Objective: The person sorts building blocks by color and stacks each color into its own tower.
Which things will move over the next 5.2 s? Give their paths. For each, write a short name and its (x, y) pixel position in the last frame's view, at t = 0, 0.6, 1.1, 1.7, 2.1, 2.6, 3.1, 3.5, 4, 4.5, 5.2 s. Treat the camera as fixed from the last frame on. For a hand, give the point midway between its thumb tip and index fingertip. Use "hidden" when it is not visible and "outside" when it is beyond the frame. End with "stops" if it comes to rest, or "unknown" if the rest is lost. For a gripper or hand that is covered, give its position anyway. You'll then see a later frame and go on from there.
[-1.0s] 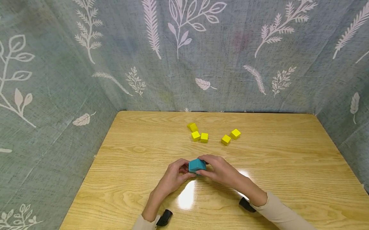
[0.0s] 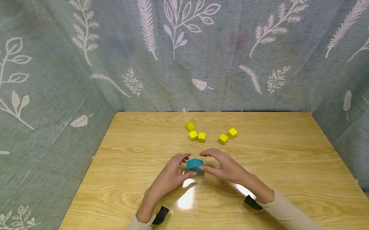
yellow cube: (223, 139) (223, 139) (223, 139) (223, 139) (223, 139) (224, 138) (223, 138) (224, 139) (226, 142) (230, 148) (231, 159)
left hand: (189, 165) (202, 158) (217, 156) (226, 152) (225, 147) (221, 141) (217, 139) (218, 141) (222, 143) (226, 148) (228, 160)
right hand: (196, 164) (209, 157) (220, 154) (229, 149) (229, 143) (226, 139) (221, 138) (221, 139) (224, 141) (227, 147) (229, 159)

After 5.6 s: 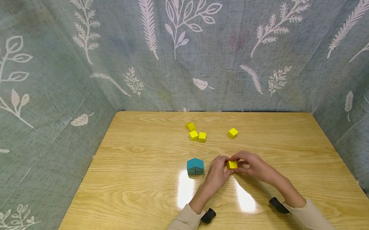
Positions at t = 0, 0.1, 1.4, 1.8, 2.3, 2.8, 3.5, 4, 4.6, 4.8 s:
yellow cube: (233, 133) (233, 133) (233, 133) (233, 133) (233, 133) (233, 134) (234, 135) (236, 141) (240, 151) (241, 156)
right hand: (229, 166) (229, 167) (228, 164) (232, 149) (231, 138) (229, 135) (229, 136) (231, 142) (236, 153) (237, 157)

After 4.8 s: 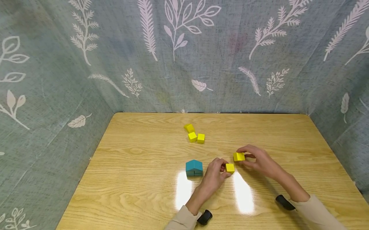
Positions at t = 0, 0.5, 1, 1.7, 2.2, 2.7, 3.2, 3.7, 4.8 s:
yellow cube: (239, 157) (240, 166) (239, 168) stops
right hand: (235, 159) (234, 168) (232, 171) (231, 160) (223, 144) (214, 136) (204, 133) (195, 135) (196, 142)

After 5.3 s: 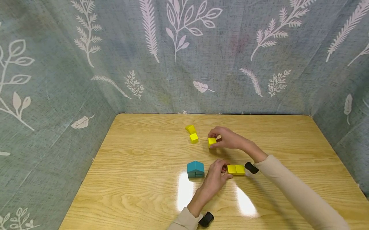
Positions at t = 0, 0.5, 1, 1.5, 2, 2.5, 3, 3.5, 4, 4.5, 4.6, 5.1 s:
yellow cube: (212, 142) (220, 145) (228, 151) (234, 159) (234, 166) stops
right hand: (205, 144) (213, 146) (221, 152) (227, 160) (228, 168) (227, 169) (227, 169) (226, 152) (218, 137) (207, 133) (206, 133) (195, 134)

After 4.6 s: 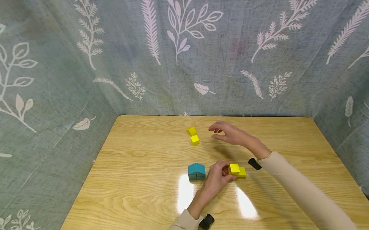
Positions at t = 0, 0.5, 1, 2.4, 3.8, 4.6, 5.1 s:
yellow cube: (195, 140) (195, 140) (195, 140) (209, 139) (237, 151) (244, 167) (244, 169)
right hand: (206, 134) (196, 136) (189, 140) (203, 141) (232, 151) (238, 167) (237, 170)

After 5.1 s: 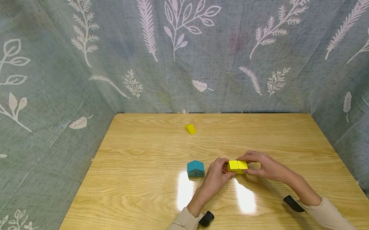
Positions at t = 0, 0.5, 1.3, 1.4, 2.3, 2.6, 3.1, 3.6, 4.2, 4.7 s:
right hand: (236, 167) (236, 167) (235, 158) (235, 156) (222, 139) (216, 135) (207, 133) (196, 130) (186, 129) (183, 130)

